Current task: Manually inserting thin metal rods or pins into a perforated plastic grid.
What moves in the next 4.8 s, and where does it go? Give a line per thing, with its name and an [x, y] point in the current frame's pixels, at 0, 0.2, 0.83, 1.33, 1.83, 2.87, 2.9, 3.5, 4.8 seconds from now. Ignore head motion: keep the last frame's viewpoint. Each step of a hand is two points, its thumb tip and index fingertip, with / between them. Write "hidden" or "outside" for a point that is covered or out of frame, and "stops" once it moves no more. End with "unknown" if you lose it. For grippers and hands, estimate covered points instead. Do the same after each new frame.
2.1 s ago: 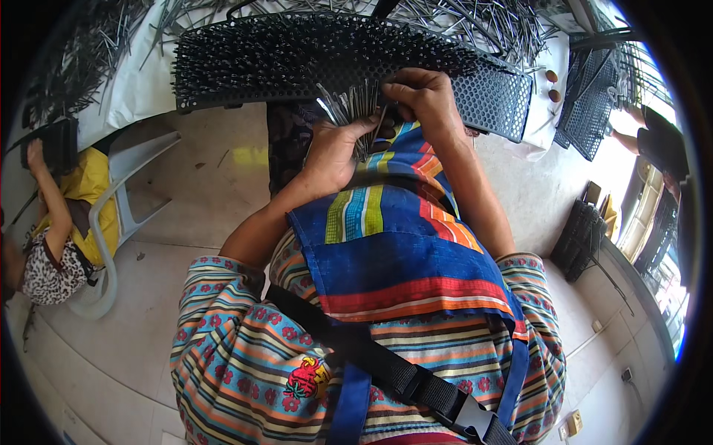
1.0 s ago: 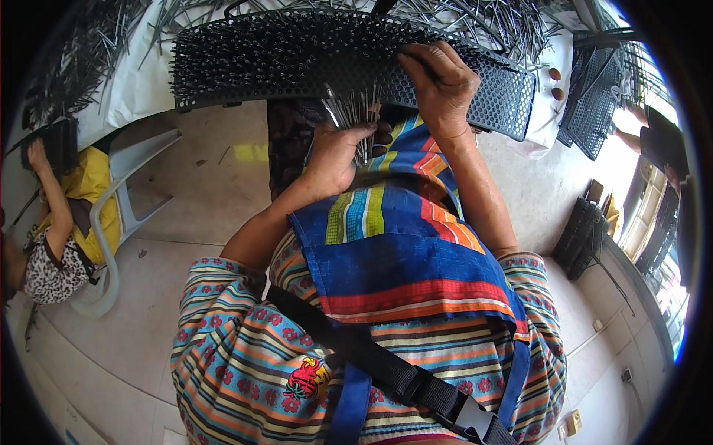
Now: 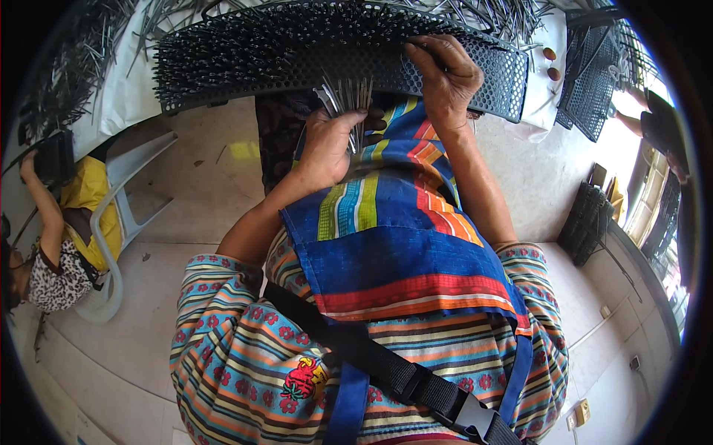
bundle of thin metal rods: [349, 105] [350, 106] [354, 104] [352, 101] [353, 102] [369, 102] [364, 100] [367, 100] [364, 105]
left hand: [365, 114]/[370, 100] [367, 112]/[372, 100] [373, 113]/[377, 101] [370, 110]/[374, 97] [374, 107]/[378, 97] [386, 114]/[392, 102] [385, 113]/[392, 101] [381, 112]/[385, 99] [367, 124]/[381, 121]
right hand: [411, 51]/[416, 42] [400, 52]/[405, 42] [383, 76]/[398, 60] [395, 53]/[401, 42] [432, 57]/[436, 57] [396, 83]/[398, 83] [399, 80]/[399, 80] [436, 59]/[440, 49] [456, 56]/[460, 50]

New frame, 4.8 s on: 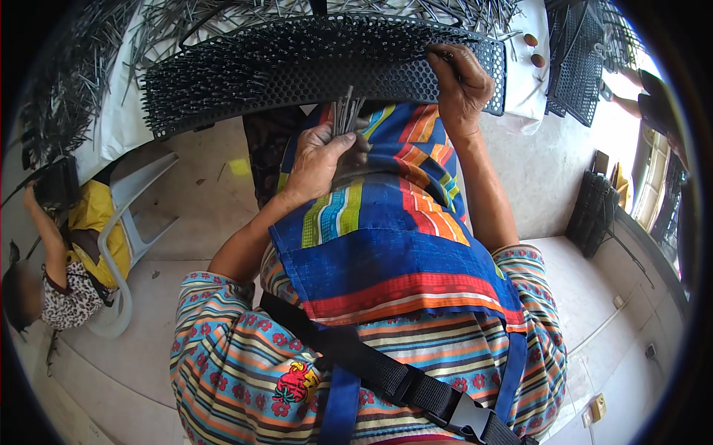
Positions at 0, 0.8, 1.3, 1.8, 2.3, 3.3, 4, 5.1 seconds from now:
bundle of thin metal rods: [345, 118] [343, 112] [321, 109] [305, 111] [307, 109] [303, 112] [308, 106] [305, 113]
left hand: [349, 136]/[363, 131] [351, 120]/[357, 107] [328, 115]/[334, 105] [310, 115]/[318, 107] stops
right hand: [430, 58]/[433, 51] [374, 96]/[379, 89] [331, 89]/[329, 88] [314, 53]/[312, 44] [301, 57]/[295, 46] [326, 52]/[327, 44] [316, 61]/[315, 50] [336, 54]/[343, 45]

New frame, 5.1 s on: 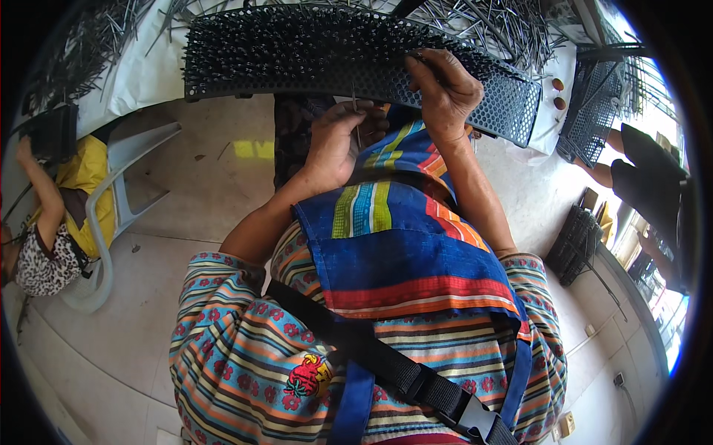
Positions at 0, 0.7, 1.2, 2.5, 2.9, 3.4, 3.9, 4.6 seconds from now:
bundle of thin metal rods: [355, 111] [390, 111] hidden hidden hidden hidden hidden hidden
left hand: [361, 111]/[370, 104] [388, 114]/[397, 106] [377, 106]/[384, 94] [397, 15]/outside [467, 12]/outside outside unknown
right hand: [407, 65]/[416, 59] [393, 88]/[393, 80] [406, 69]/[410, 61] outside outside outside outside [436, 4]/[432, 1]

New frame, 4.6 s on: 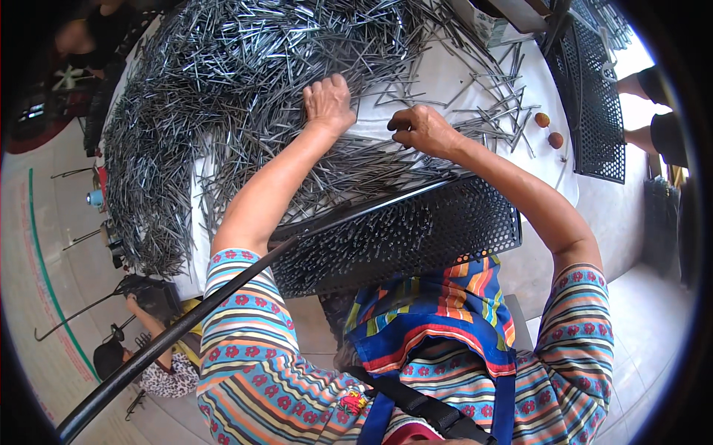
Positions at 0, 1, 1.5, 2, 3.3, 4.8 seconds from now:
thick bundle of thin metal rods: hidden [264, 85] [266, 83] [272, 87] [185, 251] [264, 306]
left hand: [344, 104]/[335, 86] [265, 66]/[257, 65] [263, 58]/[249, 64] [280, 70]/[268, 69] [186, 241]/[178, 240] [239, 293]/[242, 295]
right hand: [396, 137]/[395, 131] [335, 61]/[324, 80] [307, 80]/[302, 91] [311, 78]/[304, 98] [376, 143]/[375, 135] [306, 328]/[307, 330]

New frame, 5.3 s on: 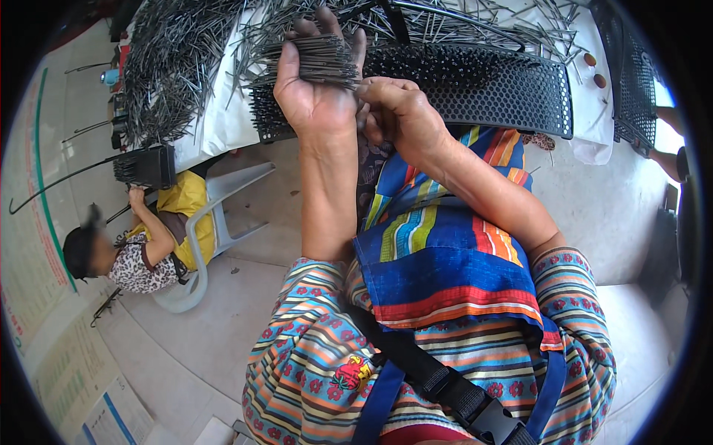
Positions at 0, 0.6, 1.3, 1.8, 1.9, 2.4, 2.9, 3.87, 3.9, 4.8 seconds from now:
thick bundle of thin metal rods: [312, 63] [316, 72] [450, 178] [433, 146] [431, 146] [430, 145] [422, 141] [419, 143] [418, 143] [411, 148]
left hand: [288, 43]/[291, 29] [287, 56]/[294, 43] [462, 201]/[474, 182] [451, 162]/[456, 150] [449, 160]/[453, 146] [447, 159]/[450, 143] [440, 150]/[440, 140] [433, 157]/[434, 148] [433, 159]/[434, 151] [425, 166]/[426, 156]
right hand: [363, 97]/[357, 102] [372, 136]/[360, 128] [469, 128]/[453, 88] [449, 145]/[448, 141] [447, 141]/[450, 142] [449, 132]/[454, 137] [456, 85]/[459, 79] [396, 83]/[396, 76] [380, 82]/[380, 75] [284, 66]/[287, 58]

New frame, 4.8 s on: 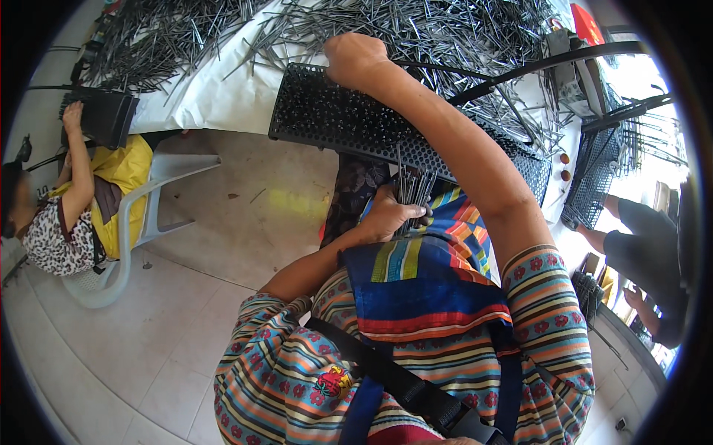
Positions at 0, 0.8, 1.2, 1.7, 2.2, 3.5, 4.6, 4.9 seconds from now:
thick bundle of thin metal rods: [414, 192] [435, 190] [435, 187] [437, 190] [434, 188] [441, 192] stops
left hand: [423, 212]/[425, 203] [447, 205]/[449, 195] [445, 201]/[447, 191] [452, 205]/[454, 192] [444, 202]/[446, 189] [451, 203]/[455, 193] stops
right hand: [333, 66]/[336, 59] [499, 161]/[504, 160] [470, 155]/[473, 147] [471, 175]/[471, 175] [494, 161]/[499, 157] [478, 165]/[482, 158] [491, 165]/[497, 162] [483, 168]/[488, 160]

